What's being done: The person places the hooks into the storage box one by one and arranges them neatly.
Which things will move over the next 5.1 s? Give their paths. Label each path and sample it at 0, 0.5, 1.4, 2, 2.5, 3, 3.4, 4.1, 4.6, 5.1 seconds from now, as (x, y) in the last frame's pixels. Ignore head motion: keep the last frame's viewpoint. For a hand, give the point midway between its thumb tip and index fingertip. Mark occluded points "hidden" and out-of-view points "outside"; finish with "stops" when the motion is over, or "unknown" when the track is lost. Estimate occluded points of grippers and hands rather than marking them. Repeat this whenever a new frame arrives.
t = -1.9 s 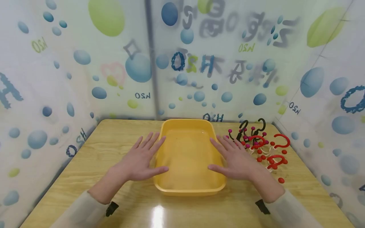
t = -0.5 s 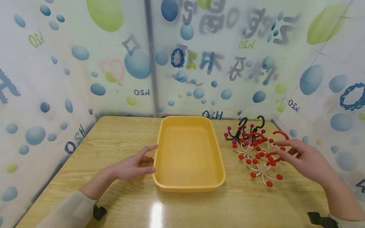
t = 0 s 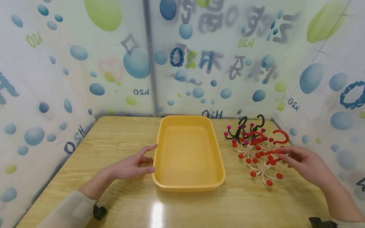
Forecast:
red and cream multi-prong hook: (266, 168) (268, 166) (222, 147) (189, 133) (176, 131) stops
right hand: (275, 154) (275, 153) (228, 129) (189, 118) (177, 118) (175, 116) (177, 117) (184, 112) (226, 116) (256, 128)

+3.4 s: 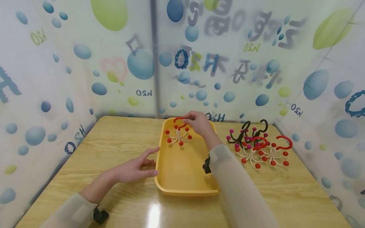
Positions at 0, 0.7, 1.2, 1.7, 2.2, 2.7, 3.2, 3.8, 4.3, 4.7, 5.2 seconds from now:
red and cream multi-prong hook: (253, 151) (253, 151) (253, 151) (253, 151) (253, 151) (254, 154) (257, 149) (235, 144) (210, 134) (200, 134) (198, 135)
right hand: (180, 120) (188, 115) (231, 120) (260, 133) (261, 141) (261, 142) (262, 138) (243, 129) (215, 121) (204, 121) (202, 123)

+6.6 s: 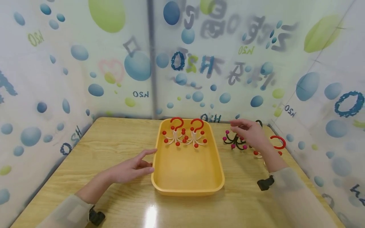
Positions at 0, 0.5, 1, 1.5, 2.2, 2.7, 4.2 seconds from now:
red and cream multi-prong hook: (272, 149) (272, 149) (269, 151) (269, 151) (264, 148) (236, 144) (177, 148)
right hand: (228, 125) (269, 131) (278, 139) (278, 140) (275, 135) (244, 129) (179, 136)

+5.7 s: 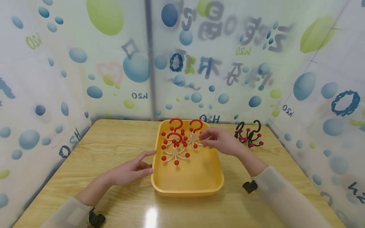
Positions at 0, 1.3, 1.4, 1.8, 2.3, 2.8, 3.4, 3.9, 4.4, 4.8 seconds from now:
black hook with pink tips: (252, 135) (252, 135) (252, 135) (253, 135) (260, 133) (261, 138) (237, 142) (211, 142) (202, 143) (200, 144)
right hand: (198, 141) (257, 126) (257, 124) (257, 124) (268, 122) (271, 127) (249, 129) (218, 129) (207, 130) (204, 132)

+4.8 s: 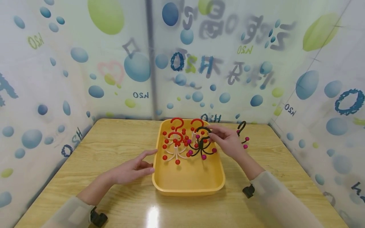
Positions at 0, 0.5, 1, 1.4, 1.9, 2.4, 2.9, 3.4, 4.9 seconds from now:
black hook with pink tips: (201, 144) (200, 149) stops
right hand: (205, 131) (203, 136) (205, 138) (206, 138) (213, 138) (228, 142) (238, 141) (244, 130) (242, 125)

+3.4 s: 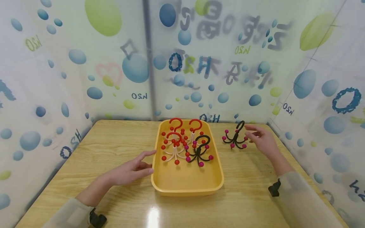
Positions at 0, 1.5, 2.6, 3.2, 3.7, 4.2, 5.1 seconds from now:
black hook with pink tips: (236, 136) (234, 136) (239, 146) (229, 155) (200, 159) (188, 161) (188, 167)
right hand: (243, 130) (240, 124) (247, 133) (240, 141) (209, 147) (194, 149) (192, 154)

